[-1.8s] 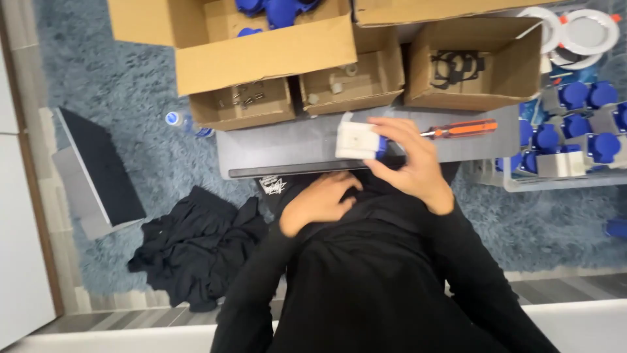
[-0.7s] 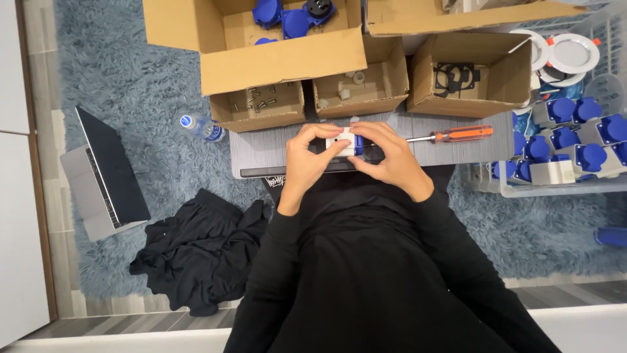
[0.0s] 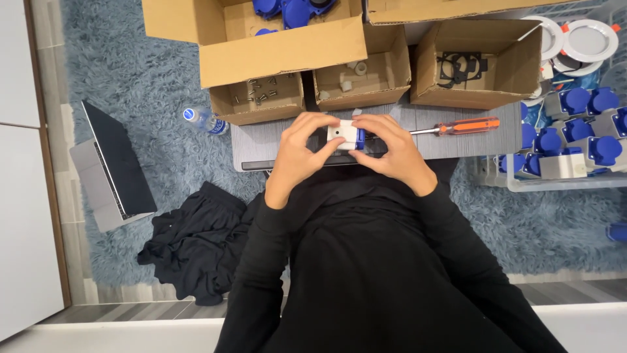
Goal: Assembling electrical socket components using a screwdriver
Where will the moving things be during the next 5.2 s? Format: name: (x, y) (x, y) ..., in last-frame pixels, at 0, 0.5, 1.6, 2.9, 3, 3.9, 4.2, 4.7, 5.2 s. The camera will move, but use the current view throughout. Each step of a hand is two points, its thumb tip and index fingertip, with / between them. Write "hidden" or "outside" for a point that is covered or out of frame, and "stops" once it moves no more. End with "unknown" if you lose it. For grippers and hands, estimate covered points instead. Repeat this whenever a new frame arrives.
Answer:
small white plastic threaded cap: (336, 131) (338, 132) (334, 132) (310, 112) (302, 121) (291, 97) (299, 88) hidden hidden
left hand: (341, 138)/(340, 122) (340, 137)/(348, 124) (353, 144)/(351, 121) (298, 113)/(319, 95) (287, 111)/(317, 111) (300, 103)/(291, 90) (310, 95)/(303, 77) (329, 91)/(329, 90) (350, 124)/(352, 126)
right hand: (352, 148)/(353, 123) (351, 148)/(354, 123) (350, 148)/(351, 123) (349, 149)/(350, 124) (350, 149)/(351, 125) (351, 155)/(352, 126) (351, 156)/(352, 126) (352, 156)/(353, 126) (362, 155)/(366, 124)

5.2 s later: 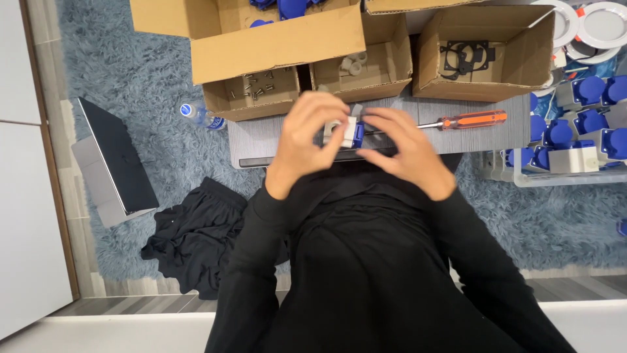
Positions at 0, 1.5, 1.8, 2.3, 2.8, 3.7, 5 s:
orange-handled screwdriver: (458, 122) (464, 139) (463, 138) (459, 140) stops
left hand: (347, 119)/(349, 121) (360, 140)/(355, 113) (360, 140)/(355, 113) (361, 140)/(356, 113) (362, 141)/(357, 114) (356, 143)/(357, 111) (356, 144)/(356, 109)
right hand: (360, 150)/(364, 118) (480, 145)/(493, 132) (482, 138)/(490, 127) (472, 149)/(479, 131) (478, 131)/(474, 136) (470, 150)/(481, 135) (472, 152)/(483, 134)

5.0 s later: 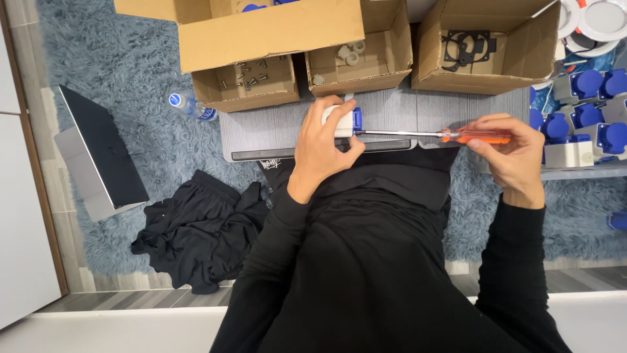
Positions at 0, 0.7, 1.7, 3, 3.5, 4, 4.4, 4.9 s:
orange-handled screwdriver: (458, 136) (458, 135) (463, 132) (465, 136) (472, 133) (488, 128) (494, 122) (485, 130)
small metal screw: hidden hidden hidden hidden (359, 128) (287, 81) hidden hidden
left hand: (353, 138)/(353, 102) (353, 138)/(353, 101) (354, 138)/(354, 102) (354, 137)/(352, 101) (358, 130)/(359, 105) (284, 85)/(284, 81) (338, 126)/(328, 110) (365, 142)/(353, 113)
right hand: (470, 147)/(482, 128) (486, 127)/(472, 118) (468, 150)/(478, 118) (476, 139)/(480, 127) (484, 146)/(495, 132) (501, 148)/(513, 126) (524, 125)/(533, 116) (517, 125)/(525, 120)

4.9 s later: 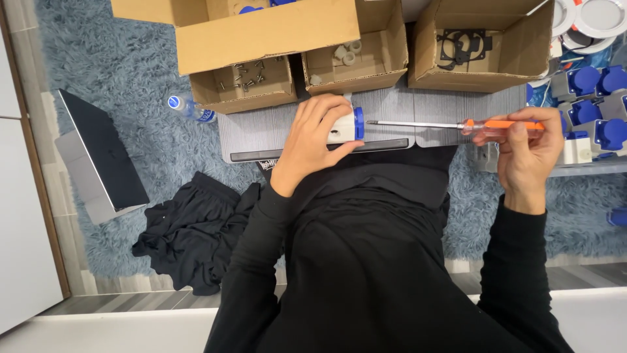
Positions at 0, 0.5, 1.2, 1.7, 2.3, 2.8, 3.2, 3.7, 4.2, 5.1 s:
orange-handled screwdriver: (482, 127) (473, 130) (465, 134) (462, 131) stops
right hand: (514, 123)/(521, 118) (500, 126)/(510, 120) (487, 126)/(484, 134) (475, 137)/(479, 121) (482, 121)/(473, 129) (469, 148)/(480, 117) (473, 135)/(479, 123) (472, 127)/(473, 121) (473, 126)/(466, 126) (467, 145)/(478, 129)

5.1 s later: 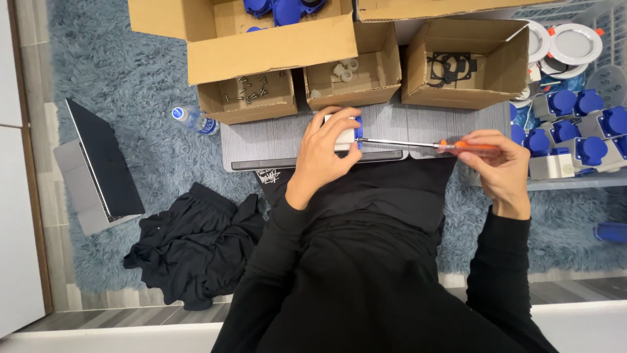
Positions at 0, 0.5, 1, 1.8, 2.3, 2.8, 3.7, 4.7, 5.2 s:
orange-handled screwdriver: (455, 147) (454, 149) (454, 150) (459, 150) (468, 146) (481, 141) (471, 143) (463, 147) (459, 151)
small metal screw: hidden hidden hidden hidden (357, 138) (262, 97) hidden hidden hidden
left hand: (355, 145)/(357, 127) (355, 145)/(356, 128) (357, 146)/(357, 128) (357, 144)/(357, 127) (356, 142)/(358, 134) (264, 98)/(253, 105) (364, 148)/(354, 122) (361, 150)/(361, 133) (360, 149)/(364, 132)
right hand: (461, 159)/(471, 144) (462, 157)/(470, 142) (464, 155)/(469, 143) (466, 159)/(474, 145) (477, 155)/(486, 143) (491, 152)/(499, 139) (497, 142)/(504, 135) (489, 145)/(496, 137) (473, 160)/(483, 146)

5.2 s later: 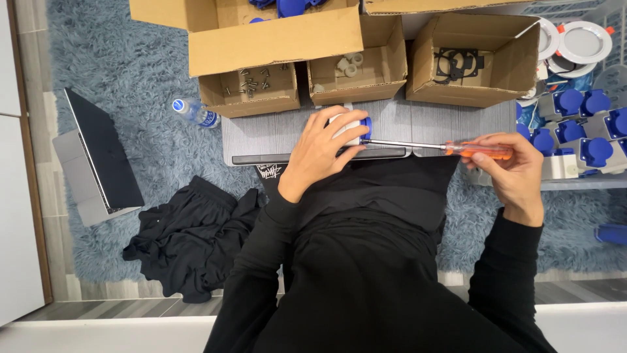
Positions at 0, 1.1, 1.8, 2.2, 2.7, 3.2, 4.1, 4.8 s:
right hand: (476, 158)/(486, 144) (478, 143)/(472, 140) (473, 153)/(480, 140) (480, 139)/(469, 138) (467, 163)/(479, 139) (469, 162)/(481, 142) (474, 147)/(474, 138) (483, 163)/(494, 152)

